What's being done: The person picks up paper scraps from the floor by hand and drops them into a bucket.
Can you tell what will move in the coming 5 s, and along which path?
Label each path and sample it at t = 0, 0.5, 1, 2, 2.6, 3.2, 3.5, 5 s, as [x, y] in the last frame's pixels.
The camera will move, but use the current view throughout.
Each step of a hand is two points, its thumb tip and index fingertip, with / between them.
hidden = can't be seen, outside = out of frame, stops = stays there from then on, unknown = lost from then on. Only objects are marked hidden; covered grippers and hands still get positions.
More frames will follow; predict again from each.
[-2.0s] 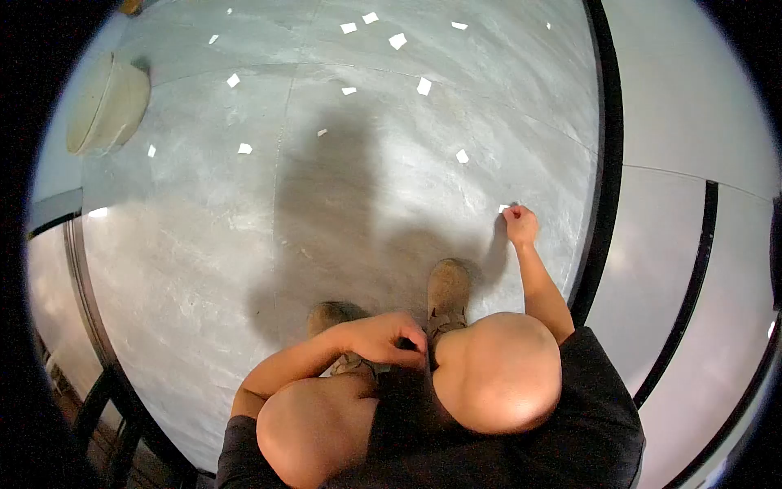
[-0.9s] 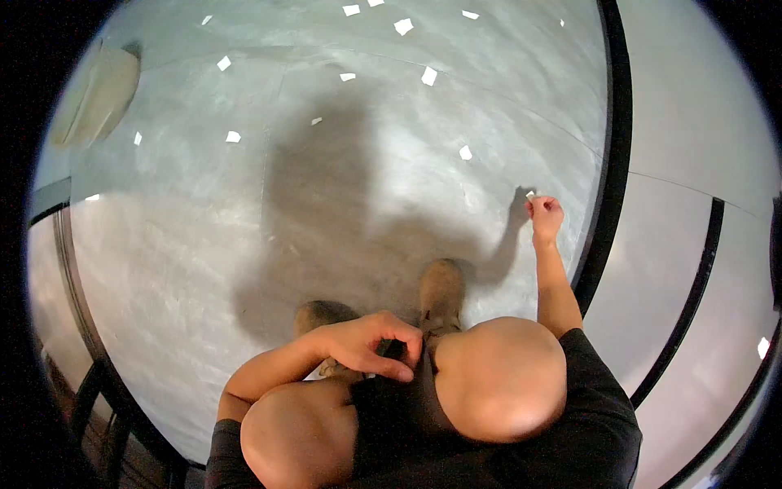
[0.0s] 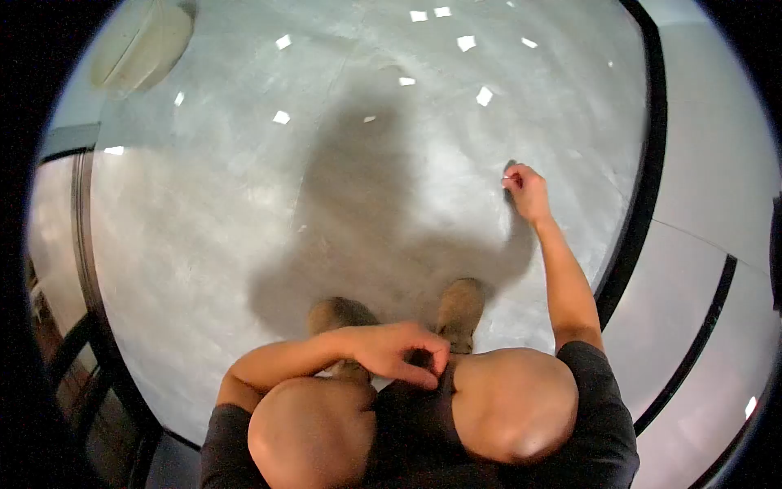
white paper scrap: [281, 117] [281, 117] [281, 117] [281, 117] [278, 115] [453, 45] [430, 72] [518, 79]
narrow white paper scrap: [407, 81] [407, 81] [407, 81] [407, 81] [407, 81] [407, 81] [416, 85] [516, 79]
left hand: [433, 387]/[433, 376] [440, 392]/[440, 380] [443, 404]/[445, 391] [419, 416]/[424, 403] [411, 418]/[413, 407] [432, 436]/[437, 425] [421, 428]/[421, 419] [404, 416]/[417, 403]
right hand: [509, 182]/[511, 174] [502, 125]/[501, 126] [284, 97]/[289, 92] [372, 119]/[370, 114] [272, 121]/[268, 110] [444, 44]/[446, 44] [419, 86]/[422, 78] [515, 79]/[521, 81]

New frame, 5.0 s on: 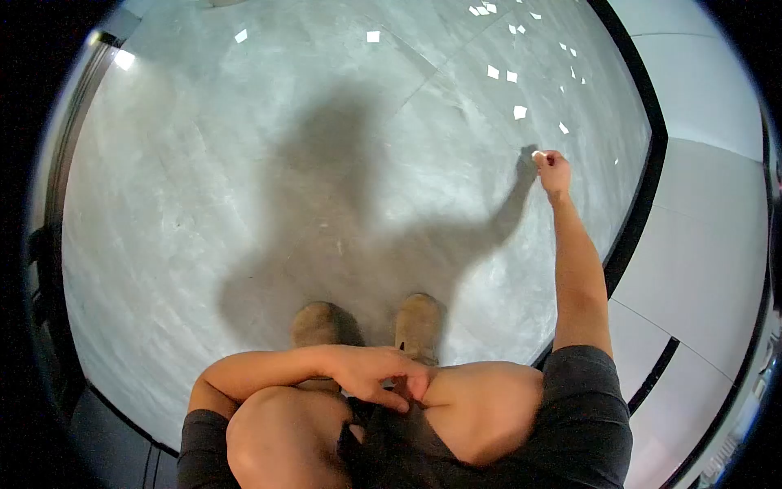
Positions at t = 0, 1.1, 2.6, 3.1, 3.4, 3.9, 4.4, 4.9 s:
white paper scrap: [519, 112] [519, 112] [519, 110] [439, 155] [380, 193] [263, 282] [236, 263] [185, 236]
left hand: [405, 411]/[417, 400] [322, 432]/[337, 421] [359, 411]/[379, 403] [350, 422]/[365, 407] [351, 422]/[366, 408] [333, 411]/[352, 412] [340, 417]/[357, 412] [346, 419]/[360, 409]

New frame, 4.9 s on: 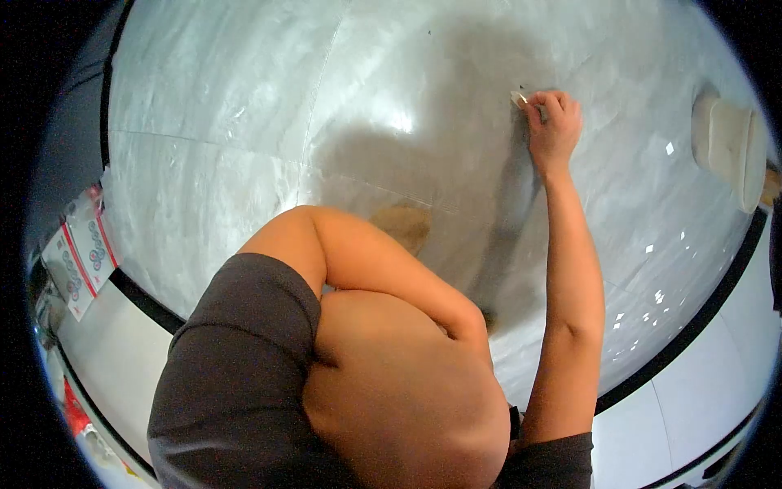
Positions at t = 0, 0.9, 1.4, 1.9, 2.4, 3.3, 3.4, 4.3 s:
white paper scrap: [519, 99] [526, 91] [531, 88] [563, 84] [443, 35] [574, 59] [582, 75] [556, 88]
right hand: [530, 105]/[536, 101] [532, 92]/[538, 92] [537, 89]/[542, 88] [567, 88]/[572, 92] [433, 25]/[440, 24] [581, 70]/[582, 80] [588, 87]/[589, 92] [561, 94]/[566, 96]

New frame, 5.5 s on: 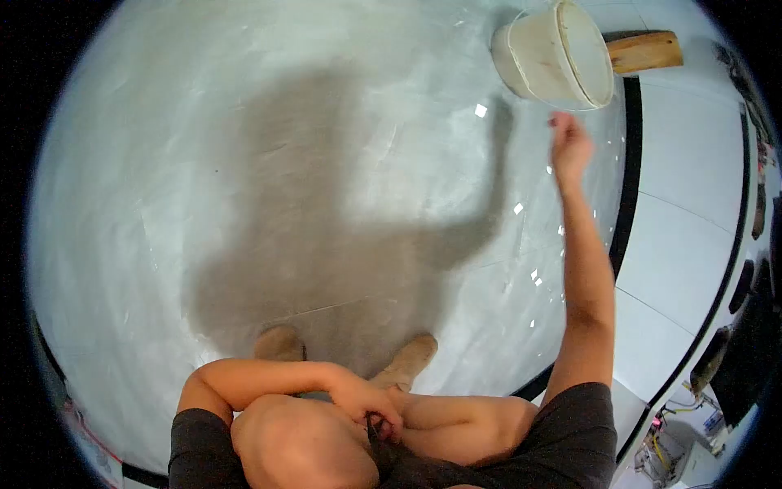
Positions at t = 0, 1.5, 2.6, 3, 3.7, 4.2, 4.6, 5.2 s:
white paper scrap: [480, 110] [489, 113] [196, 159] [178, 173] [199, 182] [201, 183] [215, 155] [590, 62]
left hand: [372, 443]/[396, 442] [365, 452]/[380, 455] [371, 457]/[384, 458] [370, 458]/[383, 459] [367, 452]/[378, 452] [368, 455]/[378, 453] [368, 461]/[376, 459] [348, 453]/[352, 452]
right hand: [558, 113]/[556, 116] [482, 116]/[489, 115] [202, 149]/[199, 143] [186, 160]/[181, 156] [221, 178]/[205, 178] [213, 174]/[207, 169] [225, 148]/[220, 137] [585, 64]/[589, 57]

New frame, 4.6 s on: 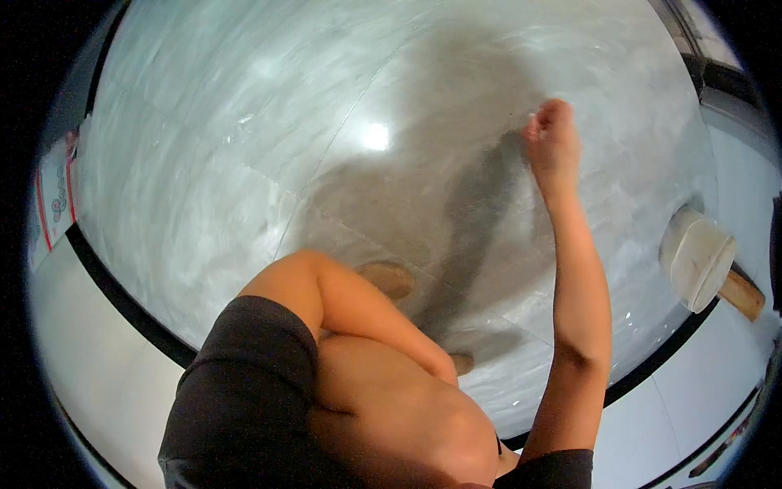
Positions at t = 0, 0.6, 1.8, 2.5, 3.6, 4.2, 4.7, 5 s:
white paper scrap: [533, 119] [717, 294] hidden hidden hidden hidden hidden hidden
left hand: [421, 447]/[424, 447] [394, 428]/[394, 428] [430, 417]/[429, 411] [457, 388]/[459, 380] [440, 393]/[448, 389] [458, 374]/[468, 382] [468, 371]/[476, 378] [490, 397]/[492, 398]
right hand: [537, 120]/[547, 112] [715, 293]/[719, 290] [654, 101]/[656, 80] outside outside [729, 294]/[729, 292] [663, 338]/[660, 336] [585, 331]/[588, 330]

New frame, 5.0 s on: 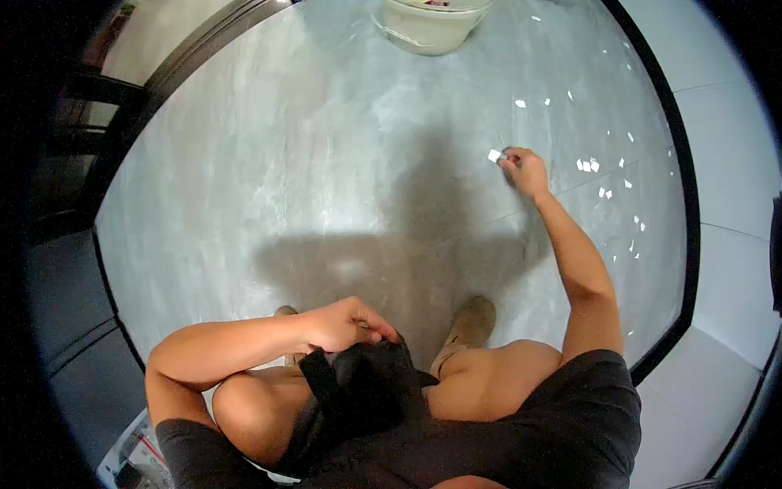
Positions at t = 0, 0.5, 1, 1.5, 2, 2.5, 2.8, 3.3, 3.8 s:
square white paper scrap: [495, 155] [516, 153] [517, 151] [517, 133] hidden hidden hidden hidden hidden
white paper scrap: [520, 104] [520, 104] [520, 104] [520, 104] [533, 101] [620, 164] [603, 166] [597, 160] [592, 169]
left hand: [380, 341]/[397, 339] [493, 316]/[517, 303] [546, 299]/[540, 296] [512, 310]/[517, 314] [543, 299]/[560, 304] [534, 315]/[554, 322] [535, 323]/[554, 330] [543, 321]/[553, 326] [534, 326]/[549, 329]
right hand: [504, 161]/[509, 156] [518, 154]/[521, 152] [526, 150]/[523, 148] [522, 131]/[523, 132] [533, 102]/[535, 100] [613, 163]/[614, 160] [597, 170]/[599, 164] [594, 163]/[598, 160] [590, 171]/[593, 169]

